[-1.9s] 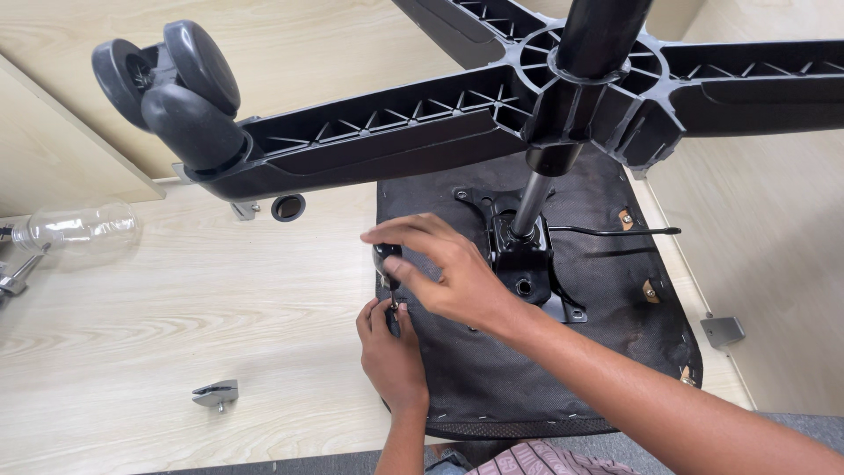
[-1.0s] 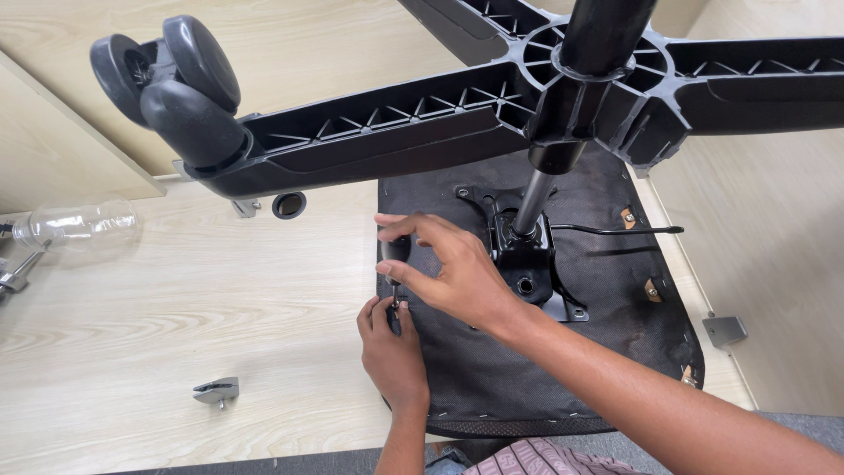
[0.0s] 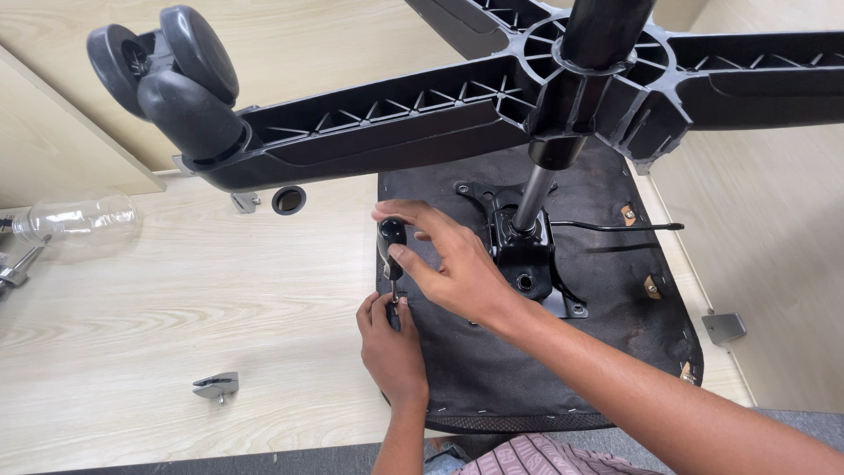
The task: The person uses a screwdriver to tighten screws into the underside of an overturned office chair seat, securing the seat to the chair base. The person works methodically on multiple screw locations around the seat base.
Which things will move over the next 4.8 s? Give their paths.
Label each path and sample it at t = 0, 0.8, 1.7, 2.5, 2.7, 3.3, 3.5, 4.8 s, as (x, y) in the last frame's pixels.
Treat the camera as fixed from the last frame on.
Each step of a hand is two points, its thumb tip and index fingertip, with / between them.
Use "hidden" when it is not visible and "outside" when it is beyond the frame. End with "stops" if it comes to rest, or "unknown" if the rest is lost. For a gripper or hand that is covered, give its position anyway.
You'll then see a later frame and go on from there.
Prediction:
right hand: (394, 252)/(380, 214) (385, 262)/(385, 226) (381, 265)/(385, 232) (382, 267)/(385, 230) (385, 253)/(376, 211) (382, 265)/(381, 236) (383, 256)/(371, 216) (381, 259)/(365, 217)

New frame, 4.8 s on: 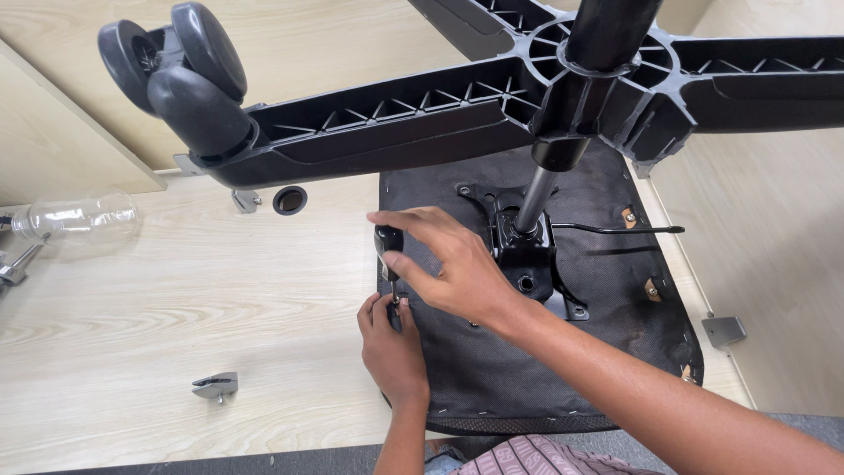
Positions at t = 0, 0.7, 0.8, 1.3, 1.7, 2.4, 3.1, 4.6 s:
black-handled screwdriver: (392, 264) (393, 262) (394, 265) (391, 265) (410, 253) (454, 234) (453, 236) (452, 228)
right hand: (385, 257)/(370, 215) (390, 255)/(377, 206) (388, 256)/(374, 218) (386, 270)/(374, 235) (407, 241)/(396, 212) (458, 196)/(459, 169) (449, 201)/(449, 173) (444, 213)/(439, 186)

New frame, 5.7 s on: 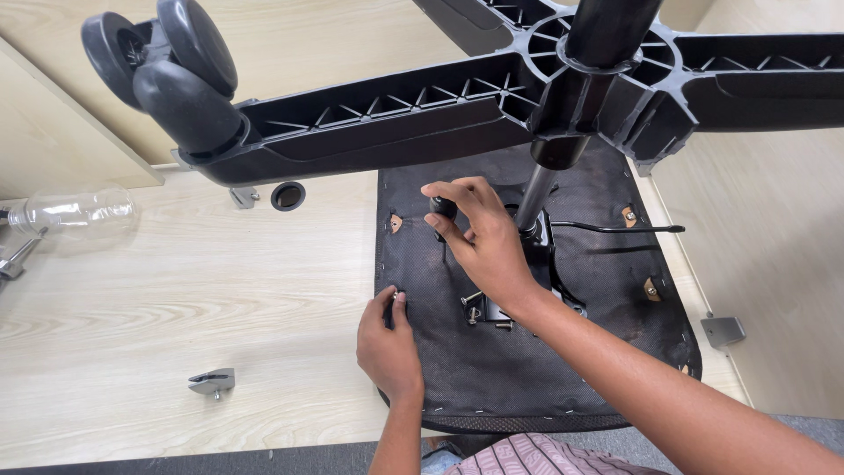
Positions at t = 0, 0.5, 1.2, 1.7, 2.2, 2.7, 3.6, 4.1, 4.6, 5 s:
metal screw: (396, 296) (397, 294) (393, 295) (395, 293) (394, 294) (394, 295) (394, 297) (426, 302) (461, 308) (461, 308)
left hand: (400, 299)/(392, 296) (400, 298)/(394, 289) (397, 298)/(390, 300) (395, 300)/(391, 290) (394, 299)/(391, 286) (398, 298)/(390, 294) (397, 299)/(389, 297) (440, 308)/(433, 297) (411, 302)/(409, 291) (389, 296)/(375, 277)
right hand: (428, 220)/(425, 190) (429, 216)/(428, 186) (430, 216)/(430, 181) (434, 214)/(436, 179) (435, 214)/(437, 180) (435, 215)/(437, 180) (435, 213)/(439, 178) (439, 213)/(444, 175) stops

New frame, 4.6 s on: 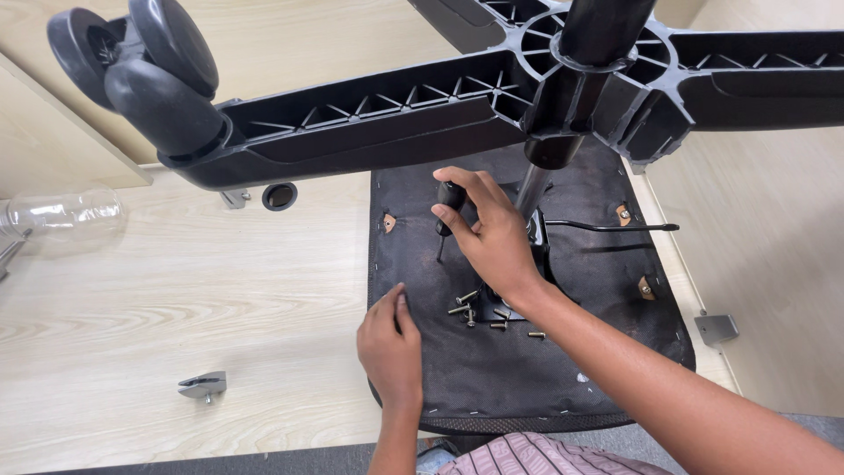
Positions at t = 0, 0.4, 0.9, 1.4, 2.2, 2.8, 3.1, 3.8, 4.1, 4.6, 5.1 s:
black-handled screwdriver: (444, 224) (434, 232) (389, 313) (382, 329) (370, 351) (386, 321) (477, 290) (499, 299) (510, 285) (512, 272) (515, 271)
left hand: (406, 303)/(404, 292) (383, 297)/(369, 277) (385, 296)/(365, 263) (386, 302)/(372, 276) (386, 302)/(367, 271) (381, 299)/(371, 279) (395, 347)/(385, 352) (389, 383)/(376, 386) (387, 393)/(379, 384) stops
right hand: (435, 211)/(440, 173) (426, 218)/(435, 172) (381, 295)/(375, 251) (374, 317)/(364, 270) (354, 357)/(334, 330) (375, 286)/(359, 274) (440, 205)/(423, 216) (451, 236)/(441, 248) (448, 231)/(442, 247) (454, 219)/(445, 234) (456, 220)/(448, 236)

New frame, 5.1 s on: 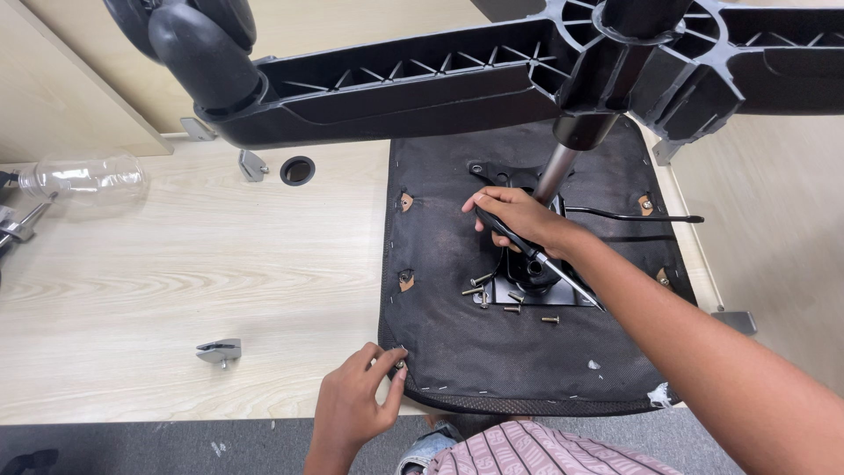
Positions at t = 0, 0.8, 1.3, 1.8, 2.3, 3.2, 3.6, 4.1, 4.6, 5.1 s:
left hand: (401, 369)/(397, 359) (401, 369)/(394, 363) (402, 369)/(399, 360) (402, 370)/(401, 362) (403, 370)/(397, 364) (403, 369)/(398, 358) (406, 369)/(396, 358) (416, 357)/(398, 359) (404, 369)/(395, 362) (411, 368)/(391, 368)

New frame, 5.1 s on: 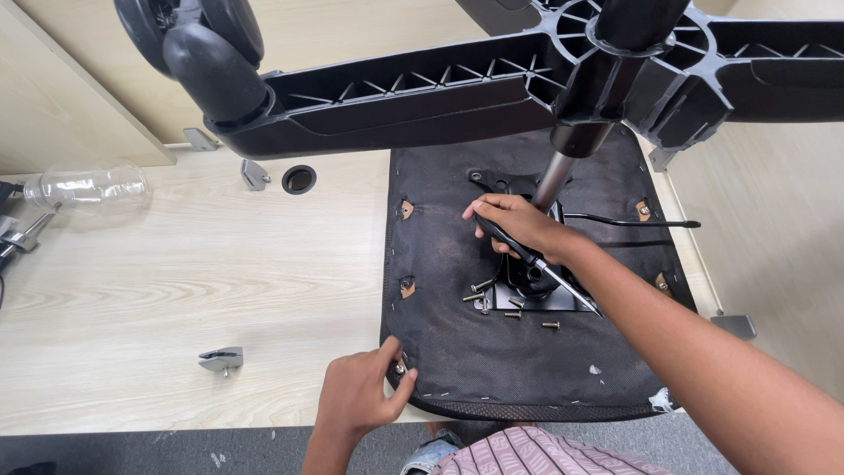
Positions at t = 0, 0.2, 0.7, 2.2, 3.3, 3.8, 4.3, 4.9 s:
left hand: (412, 372)/(393, 372) (407, 370)/(393, 374) (414, 367)/(395, 375) (407, 353)/(388, 376) (413, 358)/(395, 372) (411, 361)/(396, 370) (409, 366)/(396, 372) (405, 348)/(390, 379)

